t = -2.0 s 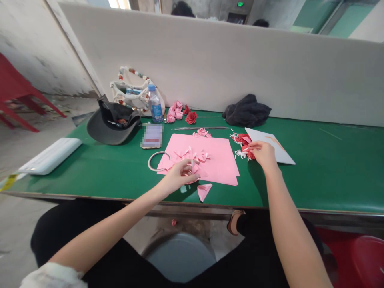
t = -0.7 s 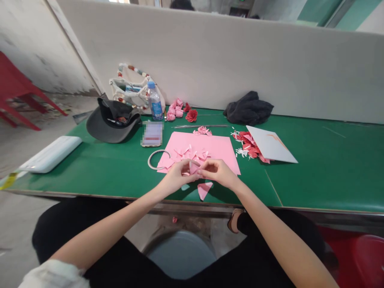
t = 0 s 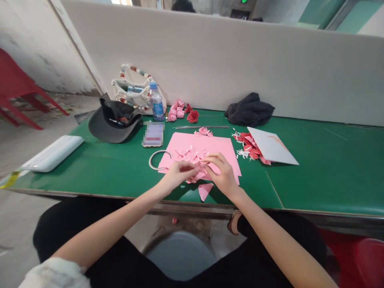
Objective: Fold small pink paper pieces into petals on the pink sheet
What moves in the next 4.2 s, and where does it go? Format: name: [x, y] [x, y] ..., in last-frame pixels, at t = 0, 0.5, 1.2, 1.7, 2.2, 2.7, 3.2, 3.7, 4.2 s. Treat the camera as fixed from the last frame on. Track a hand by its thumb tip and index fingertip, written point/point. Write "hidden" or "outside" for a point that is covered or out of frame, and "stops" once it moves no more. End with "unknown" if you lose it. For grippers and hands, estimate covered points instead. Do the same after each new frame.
folded pink paper petal: [199, 170] [201, 175] stops
left hand: [201, 171]/[199, 172] [202, 175]/[204, 176] [203, 176]/[205, 178] [202, 176]/[205, 177] [203, 175]/[205, 176] [202, 176]/[206, 177] [201, 176]/[206, 176] [200, 176]/[205, 176] [202, 176]/[203, 183]
right hand: [205, 165]/[202, 160] [202, 170]/[199, 171] stops

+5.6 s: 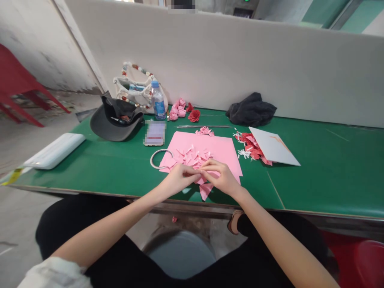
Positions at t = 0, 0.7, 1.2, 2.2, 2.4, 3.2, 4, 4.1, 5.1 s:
left hand: [202, 175]/[200, 184] [200, 176]/[197, 184] [202, 176]/[199, 184] [203, 176]/[203, 183] [203, 176]/[204, 181] [204, 176]/[206, 183] [204, 175]/[207, 170] [204, 175]/[208, 172] [204, 177]/[205, 180]
right hand: [202, 172]/[197, 173] [201, 173]/[195, 173] [202, 172]/[197, 173] [204, 173]/[199, 175] [203, 172]/[199, 174] [205, 173]/[200, 177] [241, 148]/[239, 152] [252, 148]/[251, 154] [204, 174]/[204, 173]

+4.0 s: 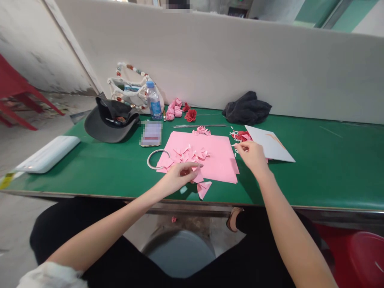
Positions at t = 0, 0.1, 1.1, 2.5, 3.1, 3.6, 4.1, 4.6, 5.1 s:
folded pink paper petal: [203, 190] [203, 190] [203, 190] [203, 190] [196, 178] hidden hidden hidden hidden
left hand: [199, 174]/[202, 169] [199, 174]/[203, 171] [199, 176]/[200, 179] [178, 161]/[177, 163] [187, 159]/[187, 162] [199, 170]/[199, 172] [199, 170]/[200, 172] [200, 172]/[198, 177] [199, 172]/[198, 176]
right hand: [235, 146]/[233, 151] [246, 146]/[246, 152] [199, 173]/[199, 172] [205, 189]/[208, 181] [202, 174]/[202, 173] [200, 169]/[201, 169] [200, 168]/[197, 168] stops

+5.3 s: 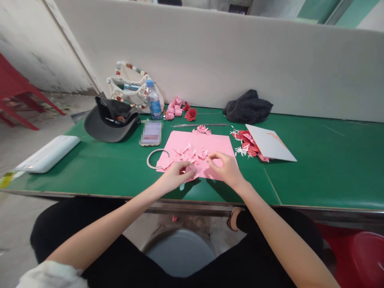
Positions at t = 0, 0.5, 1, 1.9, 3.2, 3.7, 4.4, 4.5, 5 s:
folded pink paper petal: hidden hidden hidden hidden hidden [197, 173] [192, 163] stops
left hand: [198, 171]/[196, 175] [196, 172]/[198, 166] [195, 172]/[199, 164] [196, 172]/[200, 163] [198, 169]/[197, 168] [198, 177]/[198, 169] [195, 167]/[191, 164] stops
right hand: [211, 159]/[209, 160] [253, 148]/[249, 148] [253, 147]/[245, 146] [222, 152]/[220, 149] [201, 167]/[203, 168] [200, 169]/[195, 160] [200, 166]/[199, 167] stops

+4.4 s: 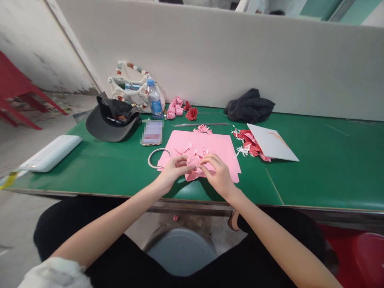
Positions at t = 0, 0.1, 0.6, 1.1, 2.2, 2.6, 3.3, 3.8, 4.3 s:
right hand: [201, 166]/[201, 167] [201, 166]/[200, 167] [200, 167]/[199, 168] [200, 165]/[198, 167] [200, 166]/[199, 166] [201, 167]/[198, 169] [247, 145]/[247, 149] [235, 148]/[232, 143] [201, 174]/[200, 169]

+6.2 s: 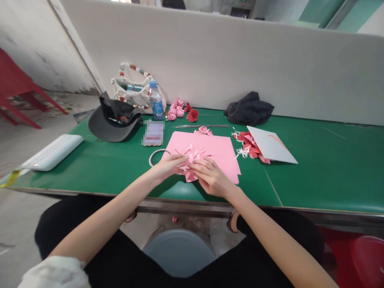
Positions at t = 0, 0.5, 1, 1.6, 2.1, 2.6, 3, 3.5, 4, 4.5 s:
folded pink paper petal: [190, 162] [193, 169] [194, 171] [194, 172] [194, 172] [195, 174] [193, 171] hidden hidden hidden
left hand: [190, 158]/[190, 161] [197, 167]/[197, 170] [197, 169]/[198, 171] [196, 169]/[198, 171] [197, 170]/[197, 171] [197, 170]/[196, 169] [195, 166]/[194, 163] [192, 164]/[195, 164] [198, 169]/[198, 170] [195, 164]/[194, 165]
right hand: [200, 178]/[188, 171] [200, 171]/[195, 168] [200, 169]/[197, 169] [200, 169]/[197, 169] [236, 147]/[234, 149] [248, 148]/[244, 147] [197, 171]/[197, 173] [202, 165]/[204, 167] [201, 169]/[203, 172] [201, 167]/[200, 164]

